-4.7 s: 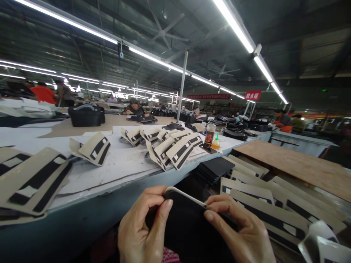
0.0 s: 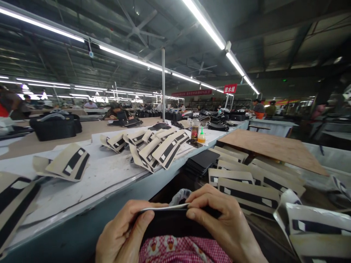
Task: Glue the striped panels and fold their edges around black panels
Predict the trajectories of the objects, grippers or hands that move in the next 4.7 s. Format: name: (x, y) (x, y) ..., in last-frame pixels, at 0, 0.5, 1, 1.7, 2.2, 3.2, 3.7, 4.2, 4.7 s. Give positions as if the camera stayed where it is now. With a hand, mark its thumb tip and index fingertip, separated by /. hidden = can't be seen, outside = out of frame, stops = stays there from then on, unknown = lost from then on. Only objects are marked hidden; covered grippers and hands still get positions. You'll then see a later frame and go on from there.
black panel: (170, 224) (176, 236) (172, 226) (171, 215) (169, 209) (173, 225) (191, 232) (193, 236) (191, 237)
beige panel with black stripes: (167, 207) (168, 212) (166, 203) (183, 188) (165, 188) (170, 199) (179, 212) (180, 215) (177, 216)
right hand: (185, 207)/(188, 216) (185, 206)/(191, 214) (180, 196)/(183, 205) (173, 204)/(175, 204) (181, 189)/(177, 172) (188, 190)/(193, 194) (188, 200)/(196, 201) (183, 206)/(192, 204) (176, 203)/(186, 203)

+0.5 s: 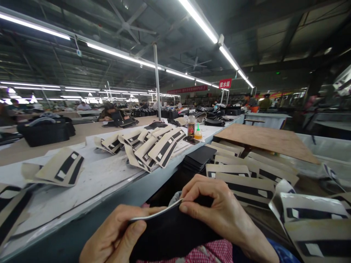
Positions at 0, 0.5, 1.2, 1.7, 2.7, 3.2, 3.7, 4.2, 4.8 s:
black panel: (170, 235) (167, 225) (167, 213) (165, 208) (167, 224) (185, 230) (187, 234) (185, 235) (176, 217)
beige panel with black stripes: (162, 212) (160, 202) (179, 186) (161, 187) (164, 198) (172, 211) (173, 214) (171, 214) (172, 191)
right hand: (179, 204)/(185, 212) (174, 194)/(177, 203) (169, 202)/(171, 203) (177, 187)/(172, 170) (182, 188)/(187, 191) (180, 198)/(190, 199) (176, 205)/(186, 201) (170, 202)/(180, 201) (181, 175)/(186, 179)

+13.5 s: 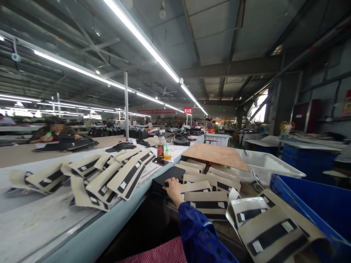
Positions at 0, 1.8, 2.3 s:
black panel: (169, 175) outside outside
right hand: (163, 181)/(166, 178) (158, 257)/(158, 259) (167, 245)/(162, 247)

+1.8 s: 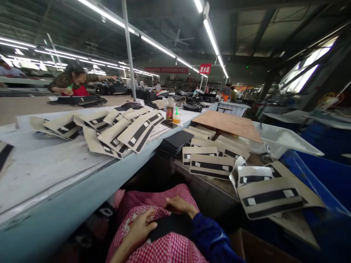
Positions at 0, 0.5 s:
black panel: (171, 226) (148, 214)
left hand: (159, 220)/(159, 213) (123, 195)/(119, 185)
right hand: (166, 195)/(165, 196) (174, 190)/(170, 190)

